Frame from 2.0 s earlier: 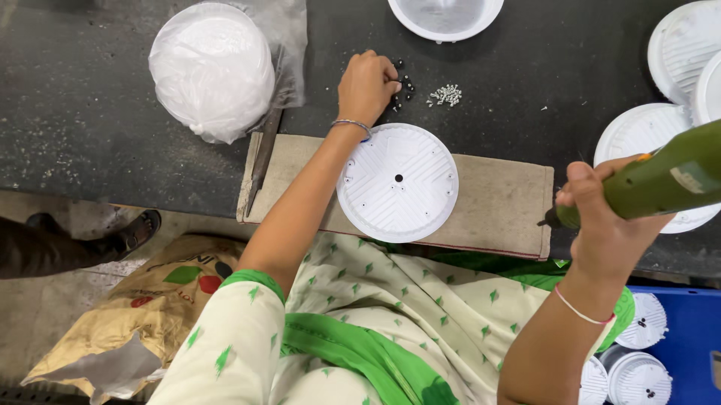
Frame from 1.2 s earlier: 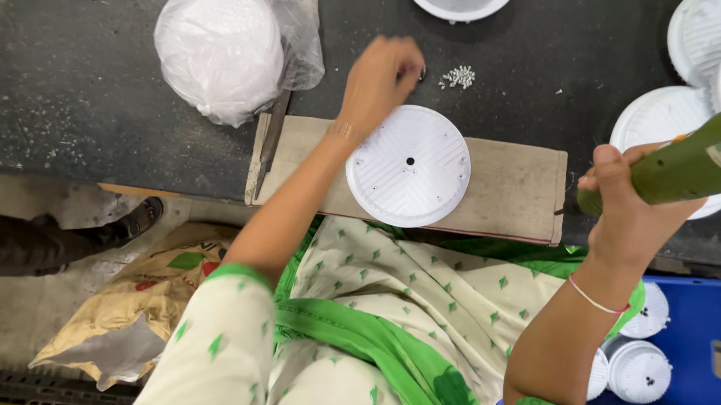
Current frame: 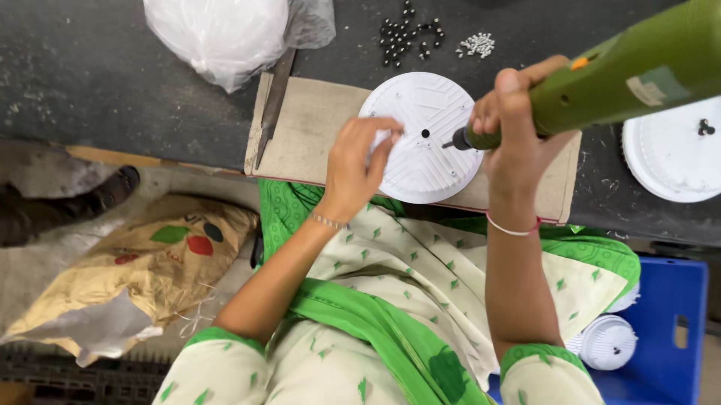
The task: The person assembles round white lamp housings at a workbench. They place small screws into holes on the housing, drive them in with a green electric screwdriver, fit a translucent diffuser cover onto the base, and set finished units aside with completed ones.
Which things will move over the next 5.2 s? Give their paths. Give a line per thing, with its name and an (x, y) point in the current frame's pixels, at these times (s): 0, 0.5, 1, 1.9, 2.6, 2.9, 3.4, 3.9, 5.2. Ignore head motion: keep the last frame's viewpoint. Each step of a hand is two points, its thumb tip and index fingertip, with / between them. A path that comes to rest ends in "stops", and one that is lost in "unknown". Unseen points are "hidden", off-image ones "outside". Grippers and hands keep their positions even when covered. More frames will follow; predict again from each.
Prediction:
green electric screwdriver: (597, 85) (589, 83) (578, 74) (572, 75) (553, 65) (562, 37) (656, 115) (638, 130) (593, 79)
left hand: (390, 141)/(395, 131) (401, 210)/(413, 199) (405, 205)/(416, 194) (409, 200)/(414, 190) (409, 199)/(415, 189) (407, 191)/(414, 180) (425, 139)/(430, 135) (406, 143)/(427, 134) (400, 162)/(429, 137)
right hand: (510, 77)/(518, 99) (507, 70)/(511, 93) (492, 66)/(500, 87) (495, 60)/(500, 80) (465, 66)/(475, 82) (466, 47)/(482, 59) (588, 89)/(620, 89) (567, 107)/(587, 117) (496, 70)/(507, 87)

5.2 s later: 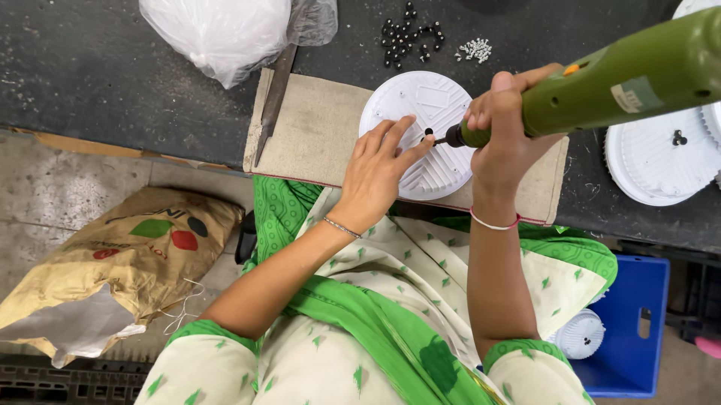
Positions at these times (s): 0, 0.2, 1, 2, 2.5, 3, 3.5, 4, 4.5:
green electric screwdriver: (591, 89) (593, 86) (600, 81) (584, 65) (568, 43) outside stops
round white lamp housing: (420, 135) (422, 135) (421, 135) (419, 132) (424, 137) (416, 159) (518, 141) (442, 137) (439, 137)
small black cable clamp: (431, 142) (433, 143) (428, 141) (428, 141) (428, 141) (409, 157) hidden hidden hidden
left hand: (400, 162)/(430, 138) (400, 163)/(432, 139) (389, 164)/(420, 130) (392, 150)/(396, 104) (377, 189)/(373, 180) (378, 196)/(386, 184) (441, 180)/(460, 172) (375, 163)/(386, 157) outside
right hand: (503, 77)/(513, 94) (504, 74)/(514, 92) (513, 66)/(523, 85) (485, 66)/(494, 82) (549, 85)/(513, 76) (519, 121)/(504, 124) (595, 143)/(559, 122) (485, 156)/(499, 135) (496, 152)/(506, 139)

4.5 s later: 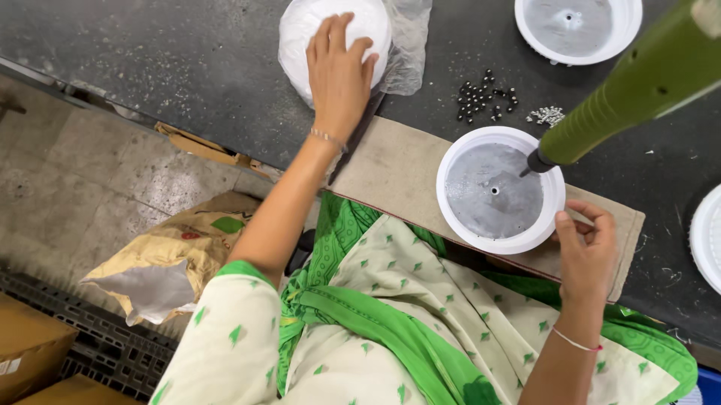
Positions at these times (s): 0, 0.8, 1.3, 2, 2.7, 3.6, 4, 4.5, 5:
round white lamp housing: (500, 190) (495, 190) (505, 189) (540, 174) stops
translucent diffuser cover: (335, 47) (349, 44) (319, 41) (518, 253) (505, 256) (488, 239) (488, 248) (493, 213) (496, 190)
left hand: (371, 58)/(367, 46) (341, 22)/(337, 13) (242, 68)/(254, 69) (439, 243)/(451, 243) (442, 240)/(462, 238) (466, 233)/(469, 213) (451, 240)/(451, 200) (437, 203)/(436, 181) (453, 181)/(453, 154)
right hand: (559, 215)/(573, 205) (561, 227)/(567, 218) (465, 253)/(474, 231) (581, 238)/(565, 212) (550, 240)/(531, 209) (590, 280)/(566, 246) (541, 273)/(547, 255) (550, 229)/(565, 216) (548, 201)/(561, 188)

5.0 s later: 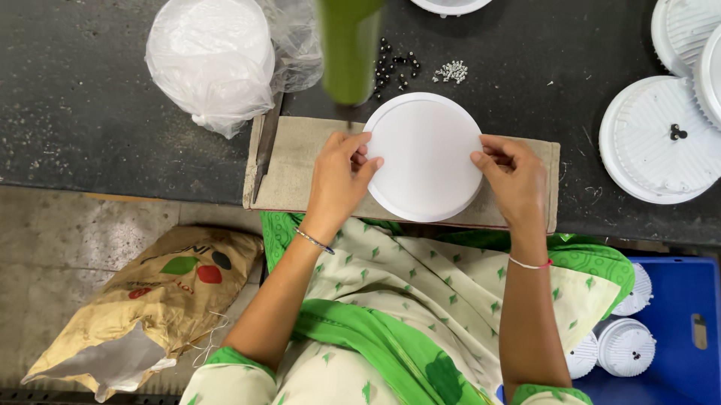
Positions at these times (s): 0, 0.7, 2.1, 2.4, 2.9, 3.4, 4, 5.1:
round white lamp housing: (424, 155) (430, 154) (428, 218) (424, 217) (423, 213) (402, 220) (402, 216) (471, 207)
translucent diffuser cover: (424, 159) (421, 157) (428, 228) (426, 235) (430, 234) hidden hidden (449, 211)
left hand: (379, 162)/(372, 134) (376, 164)/(360, 120) (402, 233)/(419, 211) (397, 242)/(414, 218) (396, 239)/(418, 216) (405, 241)/(421, 221) (408, 204)/(418, 192) (418, 215)/(439, 200)
right hand: (474, 156)/(482, 139) (468, 160)/(476, 143) (449, 207)/(456, 190) (453, 213)/(453, 194) (453, 212)/(456, 194) (467, 211)/(463, 193) (445, 140)/(453, 122) (496, 154)/(499, 140)

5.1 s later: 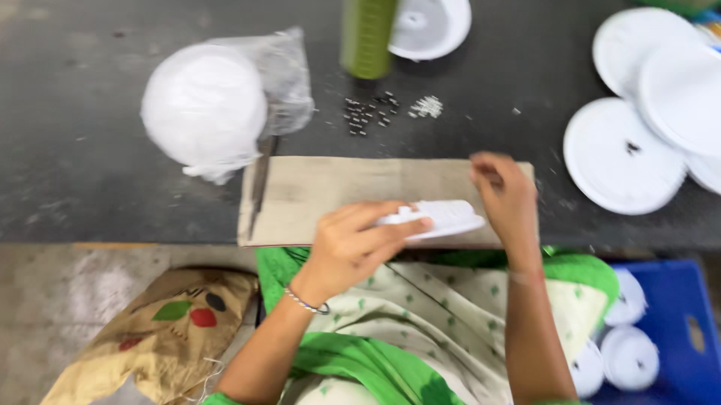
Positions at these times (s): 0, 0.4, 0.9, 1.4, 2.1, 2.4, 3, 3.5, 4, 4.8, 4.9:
round white lamp housing: (430, 219) (426, 225) (429, 226) (429, 227) (430, 227) (430, 227) (431, 225) (430, 200) (437, 202) (421, 235) (419, 235)
translucent diffuser cover: (435, 232) (433, 239) (436, 242) (435, 242) (436, 242) (436, 241) hidden hidden hidden (425, 258) (425, 258)
left hand: (407, 238)/(424, 223) (405, 248)/(424, 229) (404, 251)/(426, 234) (404, 250)/(425, 233) (404, 252)/(425, 232) (405, 252)/(425, 231) (405, 249)/(424, 233) (421, 226)/(427, 216) (423, 230)/(431, 220) (421, 263)/(434, 213) (422, 263)/(438, 215)
right hand: (475, 177)/(475, 164) (449, 109)/(443, 95) (457, 123)/(455, 115) (442, 120)/(445, 116) (474, 122)/(471, 113) (470, 120)/(469, 112) (466, 111)/(463, 106) (463, 99)/(466, 96) (464, 104)/(465, 102) (480, 247)/(469, 237) (475, 254)/(464, 244)

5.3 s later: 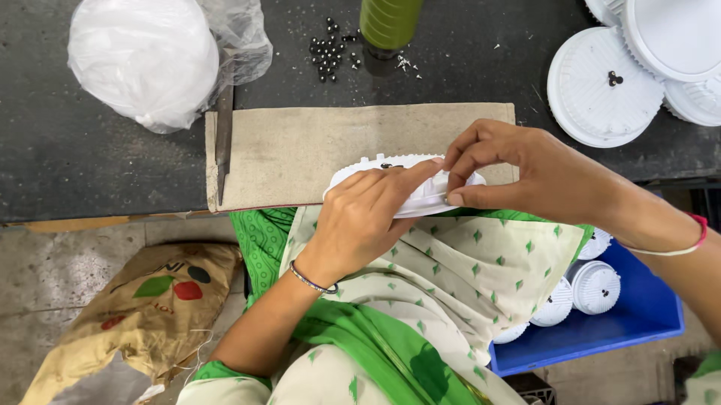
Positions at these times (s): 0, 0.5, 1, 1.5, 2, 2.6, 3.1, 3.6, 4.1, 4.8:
green electric screwdriver: (390, 27) (390, 27) (390, 27) outside (606, 114) (589, 109) (592, 114) (599, 104) (617, 29) outside
round white lamp housing: (406, 186) (404, 184) (411, 177) (402, 164) (412, 165) (407, 162) (411, 160) (408, 158) (408, 162) (393, 134)
translucent diffuser cover: (415, 210) (414, 208) (416, 194) (406, 175) (416, 177) (412, 175) (415, 173) (413, 170) (416, 171) (394, 136)
small silver screw: (447, 199) (444, 193) (430, 182) hidden hidden hidden hidden hidden hidden hidden
left hand: (419, 214)/(432, 161) (415, 209)/(430, 159) (402, 203)/(420, 171) (383, 189)/(400, 155) (399, 188)/(413, 157) (401, 184)/(414, 152) (408, 180)/(421, 150) (415, 177)/(407, 112) (404, 183)/(411, 143) (360, 146)/(329, 118)
right hand: (459, 205)/(452, 198) (459, 195)/(454, 187) (446, 180)/(443, 170) outside (662, 36)/(620, 80) (644, 43)/(599, 97) (644, 57)/(606, 93) (608, 45)/(590, 84) outside (421, 173)/(423, 141)

